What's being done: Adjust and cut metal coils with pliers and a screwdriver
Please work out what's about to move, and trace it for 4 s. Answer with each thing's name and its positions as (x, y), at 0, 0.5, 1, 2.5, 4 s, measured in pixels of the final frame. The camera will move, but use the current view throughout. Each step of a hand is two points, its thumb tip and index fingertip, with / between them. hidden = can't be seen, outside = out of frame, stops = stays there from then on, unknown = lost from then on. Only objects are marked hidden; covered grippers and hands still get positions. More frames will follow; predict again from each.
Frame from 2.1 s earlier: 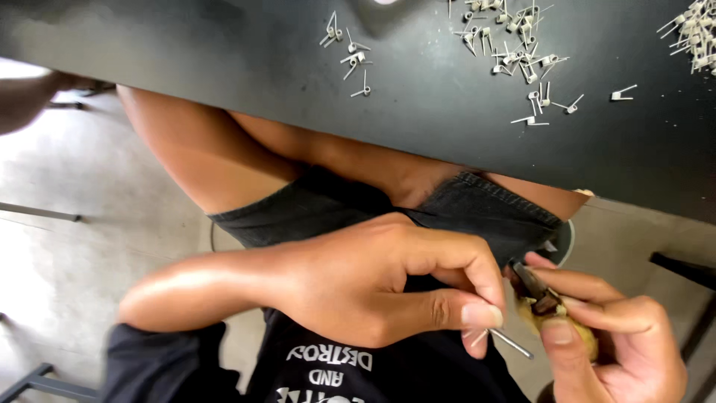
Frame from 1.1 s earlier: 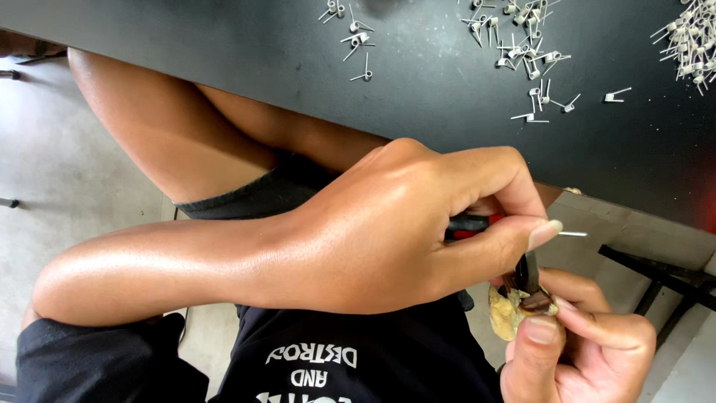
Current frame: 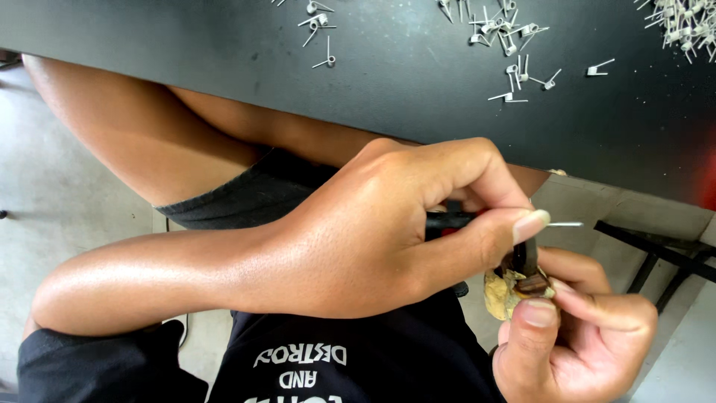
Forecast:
pliers with yellowish taped handles: (528, 284) (528, 277) (543, 362) (549, 324) (467, 235)
red and black screwdriver: (463, 222) (423, 255) (461, 297) (462, 269) (495, 141)
small metal coil: hidden hidden hidden (496, 308) (499, 89)
left hand: (531, 222)/(510, 236) (480, 294)/(519, 254) (501, 373)/(487, 327) (495, 338)/(535, 314) (457, 105)/(476, 127)
right hand: (536, 301)/(569, 302) (568, 312)/(582, 293) (514, 367)/outside (514, 329)/(558, 314) (499, 213)/(501, 202)

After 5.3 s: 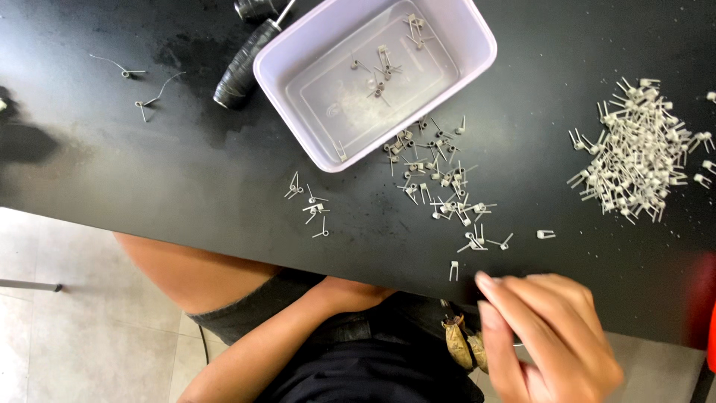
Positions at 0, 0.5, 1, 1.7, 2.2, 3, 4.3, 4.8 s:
red and black screwdriver: hidden hidden (400, 277) (396, 275) (394, 275) (394, 274) (412, 339) outside
small metal coil: (454, 266) (489, 279) (509, 271) (534, 261) (555, 254) hidden hidden hidden
small metal coil: (541, 234) (541, 234) (541, 234) (541, 234) (541, 234) (541, 234) hidden (503, 385)
left hand: (411, 281)/(409, 269) (407, 283)/(403, 275) (408, 285)/(401, 283) (408, 284)/(404, 276) (407, 284)/(403, 277) (405, 283)/(402, 275) (437, 350)/(437, 334) outside
right hand: (490, 295)/(481, 280) (498, 283)/(509, 285) (525, 284)/(520, 268) (555, 264)/(529, 241) (593, 256)/(555, 232) (614, 262)/(603, 252) (546, 309)/(531, 311) (512, 399)/(502, 376)

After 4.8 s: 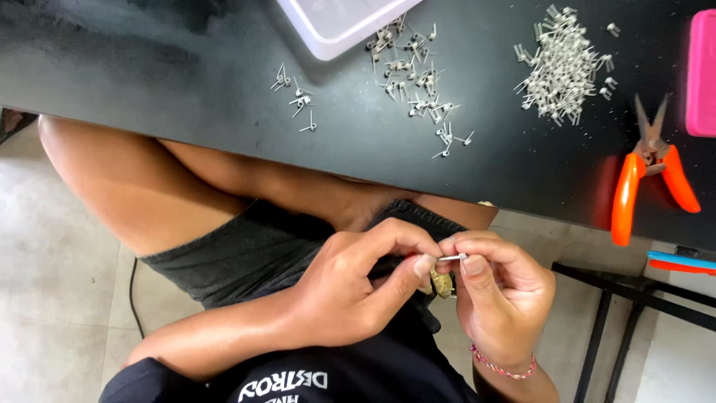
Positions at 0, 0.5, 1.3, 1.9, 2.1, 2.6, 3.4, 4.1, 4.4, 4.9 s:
pliers with yellowish taped handles: (440, 281) (452, 276) (471, 269) (460, 262) (455, 266) (452, 262) (450, 271) (453, 287) (452, 271) (448, 268)
red and black screwdriver: (441, 259) (433, 220) (396, 216) (389, 212) (395, 213) (379, 217) (415, 211) (413, 204) (412, 200) (412, 211)
small metal coil: (462, 256) (437, 220) (437, 211) (432, 205) (430, 208) (420, 210) (422, 210) (416, 205) (414, 202) (420, 210)
left hand: (427, 262)/(430, 259) (428, 216)/(431, 227) (423, 214)/(432, 211) (421, 210)/(429, 206) (418, 214)/(420, 175) (404, 212)/(414, 213) (402, 216)/(420, 215) (349, 167)/(381, 174) (398, 225)/(409, 191) (404, 220)/(427, 209)
right hand: (471, 262)/(461, 250) (417, 260)/(427, 248) (481, 275)/(494, 266) (461, 273)/(483, 276) (455, 276)/(479, 280) (458, 272)/(480, 263) (458, 283)/(476, 279) (448, 294)/(477, 298) (465, 279)/(475, 267) (457, 279)/(474, 273)

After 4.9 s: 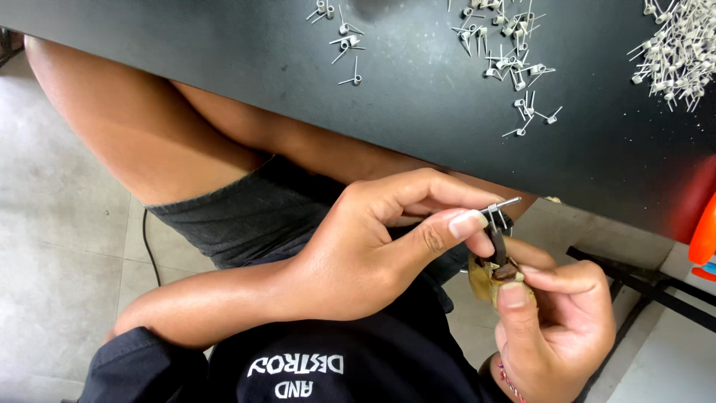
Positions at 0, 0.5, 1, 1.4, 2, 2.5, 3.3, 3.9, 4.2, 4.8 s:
pliers with yellowish taped handles: (501, 272) (504, 275) (502, 279) (503, 282) (507, 287) (501, 281) (510, 280) stops
red and black screwdriver: (483, 210) (485, 209) (489, 198) (490, 204) (444, 207) (475, 204) (488, 225) (508, 232) (474, 222) (463, 222)
small metal coil: (493, 209) (495, 209) (495, 197) (497, 201) (493, 207) (481, 203) (489, 224) (501, 231) (488, 220) (500, 221)
left hand: (476, 224)/(501, 208) (471, 218)/(502, 208) (486, 195)/(490, 182) (492, 205)/(493, 187) (483, 236)/(493, 188) (463, 206)/(476, 196) (446, 224)/(489, 221) (497, 257)/(505, 220) (464, 208)/(494, 221) (478, 231)/(508, 207)
right hand: (512, 287)/(532, 282) (499, 290)/(532, 293) (495, 292)/(528, 302) (496, 294)/(531, 302) (500, 298)/(534, 304) (493, 291)/(525, 302) (504, 294)/(533, 291) (510, 298)/(540, 293) (502, 284)/(533, 286) (505, 292)/(536, 293)

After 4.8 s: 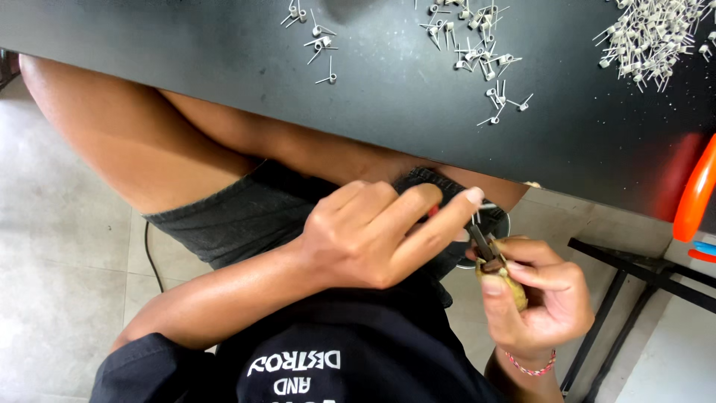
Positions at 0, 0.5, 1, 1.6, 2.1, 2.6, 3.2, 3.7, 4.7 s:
pliers with yellowish taped handles: (492, 265) (496, 264) (495, 265) (499, 286) (500, 293) (512, 299) (451, 300) (476, 304) (488, 295)
red and black screwdriver: (435, 209) (443, 211) (464, 212) (430, 215) (442, 224) (488, 293) (473, 294) (457, 296) (393, 261)
small metal coil: (477, 208) (481, 210) (476, 210) (483, 225) (481, 230) (478, 250) (471, 289) (460, 295) (441, 306)
left hand: (449, 216)/(477, 192) (467, 229)/(464, 188) (450, 197)/(473, 216) (473, 218)/(471, 214) (447, 223)/(469, 225) (471, 306)/(473, 280) (460, 274)/(451, 276) (449, 274)/(448, 281) (456, 292)/(447, 291)
right hand: (488, 279)/(519, 278) (493, 277)/(524, 276) (490, 278)/(523, 275) (497, 298)/(529, 297) (504, 305)/(528, 302) (527, 312)/(539, 299) (468, 306)/(446, 261) (472, 325)/(473, 292) (507, 305)/(512, 296)

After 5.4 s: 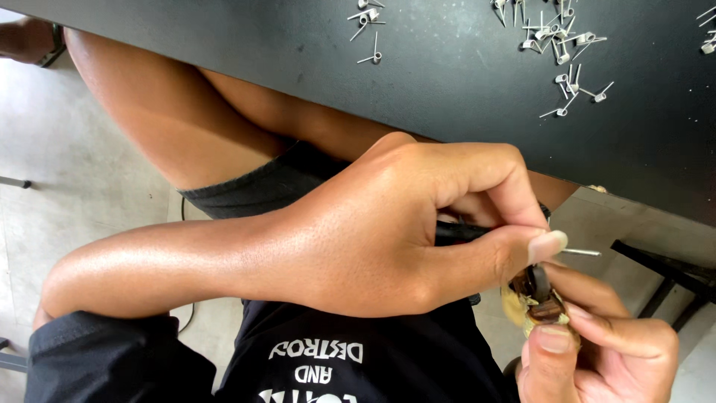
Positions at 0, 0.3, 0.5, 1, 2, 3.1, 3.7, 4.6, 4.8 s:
pliers with yellowish taped handles: (543, 307) (541, 297) (540, 296) (551, 298) (601, 361) outside (613, 398) (574, 375) (569, 377)
red and black screwdriver: (475, 235) (476, 226) (476, 226) (483, 226) (461, 299) (486, 278) (485, 289) (463, 291) (458, 285)
left hand: (549, 247)/(528, 253) (555, 230)/(538, 236) (563, 229)/(544, 236) (566, 230)/(544, 239) (503, 380)/(530, 335) (552, 352)/(556, 340) (532, 352)/(563, 350) (519, 339)/(531, 341) (508, 341)/(535, 335)
right hand: (551, 330)/(585, 320) (547, 323)/(584, 322) (545, 323)/(583, 317) (560, 321)/(597, 318) (634, 333)/(574, 353) (536, 353)/(592, 375) (544, 365)/(602, 363) (481, 335)/(555, 353) (478, 328)/(553, 347)

